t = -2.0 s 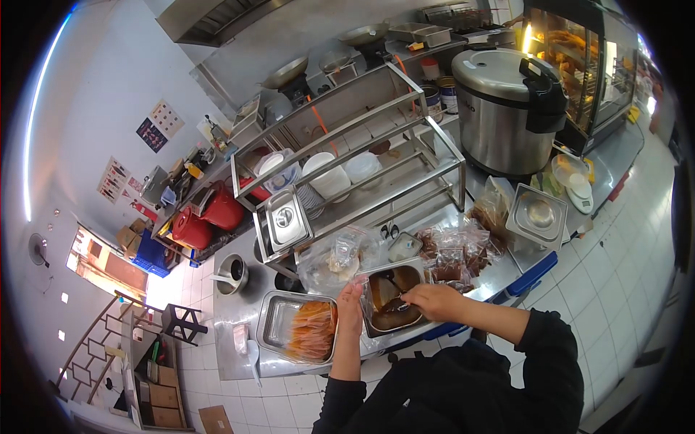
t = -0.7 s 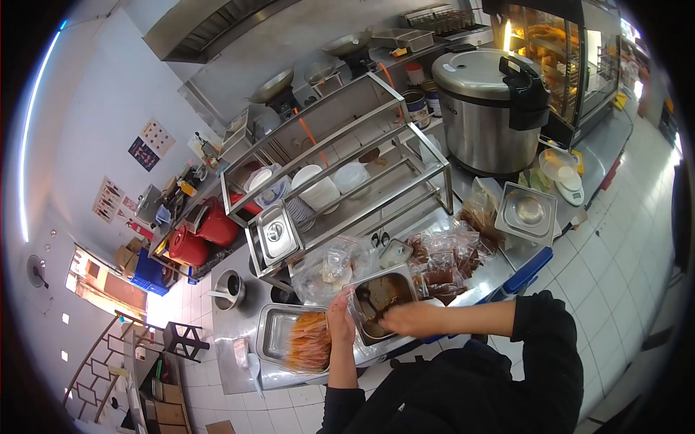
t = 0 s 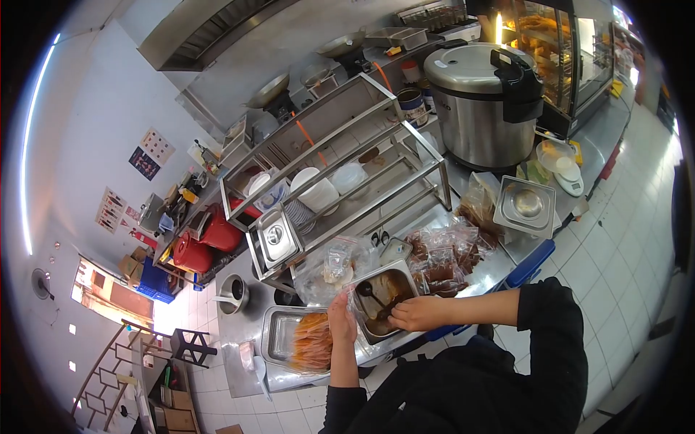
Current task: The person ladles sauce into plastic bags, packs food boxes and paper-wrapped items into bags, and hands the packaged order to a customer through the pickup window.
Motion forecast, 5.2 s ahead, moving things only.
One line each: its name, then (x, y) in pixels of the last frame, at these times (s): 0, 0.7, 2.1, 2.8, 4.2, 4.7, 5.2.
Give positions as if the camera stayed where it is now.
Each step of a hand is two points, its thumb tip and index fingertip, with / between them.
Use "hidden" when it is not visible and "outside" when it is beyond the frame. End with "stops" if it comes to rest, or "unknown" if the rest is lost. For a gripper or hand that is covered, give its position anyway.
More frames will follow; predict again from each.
small black ladle: (379, 302) (416, 305) (406, 294) (386, 266) (374, 305) (382, 283) (379, 293)
square steel pan of brown sauce: (384, 299) (396, 298) (373, 300) stops
small clear zip bag: (345, 294) (357, 286) (326, 302) (353, 304) (348, 309) (346, 315) (334, 320)
left hand: (342, 295)/(350, 286) (361, 289)/(363, 280) (322, 299)/(332, 292) (369, 303)/(348, 289) (363, 301)/(346, 295) (362, 308)/(343, 298) (317, 322)/(323, 299)
right hand: (406, 324)/(396, 318) (432, 305)/(428, 303) (445, 280)/(434, 285) (430, 247)/(417, 253) (400, 319)/(391, 316) (424, 272)/(413, 272) (409, 288)/(404, 279)

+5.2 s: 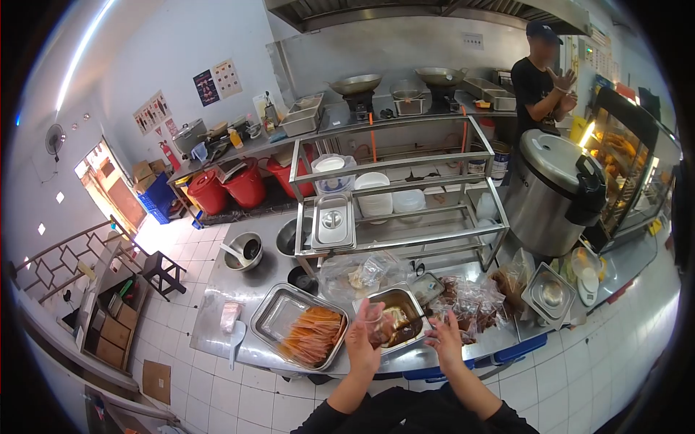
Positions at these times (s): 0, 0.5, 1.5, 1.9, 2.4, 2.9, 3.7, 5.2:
small clear zip bag: (379, 327) (402, 346) (407, 370) (466, 321) stops
small clear zip bag: hidden hidden hidden hidden hidden (368, 372) (380, 381) (368, 375)
left hand: (359, 322)/(367, 302) (392, 342)/(396, 337) (391, 365)/(395, 362) (367, 361)/(362, 356) (368, 365)/(363, 360) (366, 370)/(357, 367) (380, 382)/(377, 387) (377, 383)/(371, 361)
right hand: (442, 323)/(437, 314) (419, 338)/(421, 337) (426, 363)/(430, 359) (476, 316)/(483, 321) (403, 366)/(402, 369) (381, 368)/(372, 364) (385, 380)/(387, 380) (412, 328)/(413, 324)

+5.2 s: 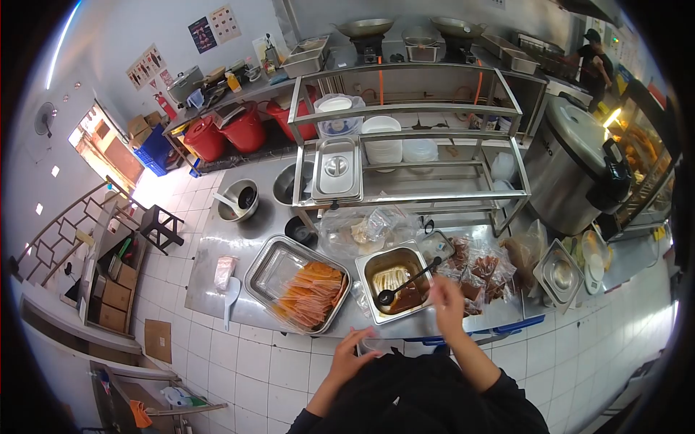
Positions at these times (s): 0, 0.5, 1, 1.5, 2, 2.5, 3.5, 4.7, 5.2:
small black ladle: (409, 281) (412, 296) (425, 314) (427, 313) (418, 305) (431, 284) (430, 288) (413, 284) (407, 280)
square steel pan of brown sauce: (396, 283) (397, 283) (415, 293) (423, 293) (411, 283) (396, 281) stops
small clear zip bag: (369, 345) (358, 267) (395, 279) (415, 288) (382, 274) (348, 277) (389, 279) (337, 294) (358, 299)
left hand: (379, 354)/(373, 330) (352, 259)/(369, 260) (401, 282)/(401, 270) (425, 293)/(420, 274) (382, 270)/(389, 263) (353, 273)/(353, 261) (406, 280)/(389, 259) (341, 297)/(334, 277) (354, 288)/(362, 283)
right hand: (422, 298)/(422, 294) (420, 297)/(418, 292) (438, 330)/(435, 326) (448, 317)/(438, 317) (451, 310)/(438, 310) (473, 287)/(460, 288) (465, 309)/(460, 301) (432, 286)/(429, 283) (410, 290)/(410, 286)

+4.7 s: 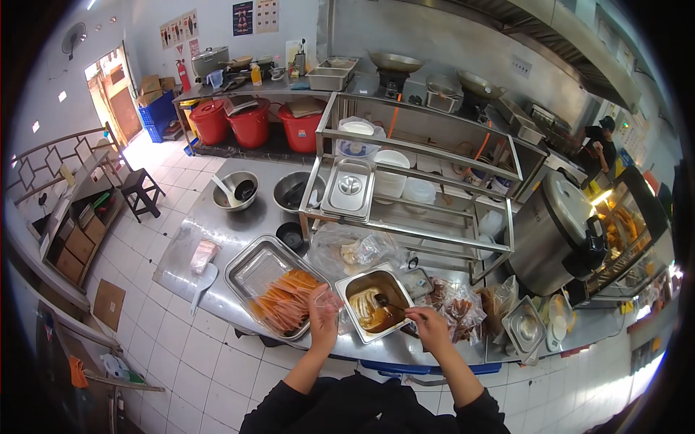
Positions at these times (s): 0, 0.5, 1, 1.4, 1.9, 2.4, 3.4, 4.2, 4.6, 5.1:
small black ladle: (399, 308) (395, 304) (397, 317) (392, 330) (394, 323) (384, 329) (400, 323) (394, 323) (391, 322) (409, 300)
square steel pan of brown sauce: (375, 303) (375, 305) (390, 308) (395, 310) (398, 311) (398, 312) (412, 318) (416, 318) (411, 316) (392, 308)
small clear zip bag: (327, 303) (340, 313) (359, 293) (366, 293) (367, 292) (363, 294) (383, 296) (385, 293) (373, 298) (340, 289)
left hand: (332, 306)/(326, 287) (339, 302)/(346, 299) (360, 287)/(370, 287) (371, 295)/(378, 287) (380, 296)/(381, 287) (376, 297)/(376, 287) (395, 299)/(398, 289) (397, 298)/(399, 288) (386, 301)/(386, 291) (356, 290)/(349, 281)
right hand: (415, 313)/(412, 310) (395, 313)/(395, 309) (410, 334)/(404, 328) (407, 347)/(403, 342) (410, 344)/(407, 340) (405, 345)/(400, 339) (424, 331)/(423, 327) (433, 326)/(421, 327) (433, 328)/(419, 327) (455, 308)/(440, 306)

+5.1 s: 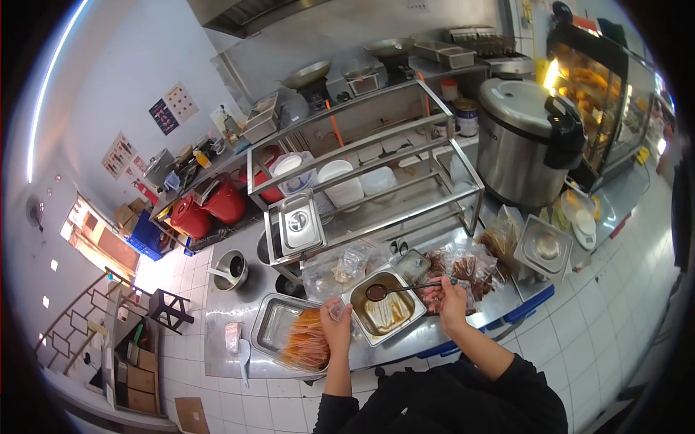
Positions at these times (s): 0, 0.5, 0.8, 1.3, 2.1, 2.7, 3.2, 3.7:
small black ladle: (408, 288) (399, 285) (395, 300) (390, 320) (390, 304) (386, 297) stops
small clear zip bag: (337, 311) (362, 304) (360, 303) (359, 305) (337, 314) (414, 342) (413, 332) (413, 336)
left hand: (351, 305)/(341, 300) (375, 293)/(363, 289) (374, 294)/(362, 288) (373, 293)/(358, 291) (346, 307)/(342, 297) (407, 339)/(410, 330) (395, 327)/(402, 326) (408, 336)/(410, 334)
right hand: (446, 276)/(432, 282) (435, 282)/(420, 285) (411, 316)/(405, 313) (396, 352)/(390, 343) (404, 306)/(403, 290) (421, 328)/(420, 323) (428, 323)/(431, 320) (415, 338)/(419, 333)

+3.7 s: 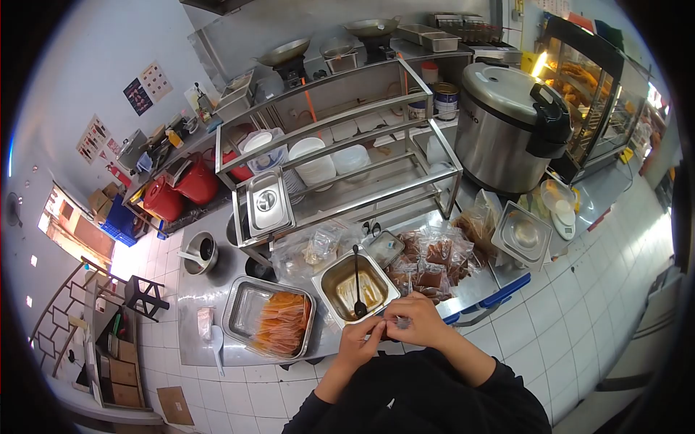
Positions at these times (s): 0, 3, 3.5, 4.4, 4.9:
left hand: (382, 324)/(384, 321) (627, 206)/(625, 209) (633, 186)/(631, 188) (632, 186)/(629, 187) (643, 182)/(641, 183)
right hand: (390, 326)/(394, 321) (653, 192)/(654, 187) (654, 145)/(653, 143) (650, 131)/(648, 131) (645, 150)/(644, 145)

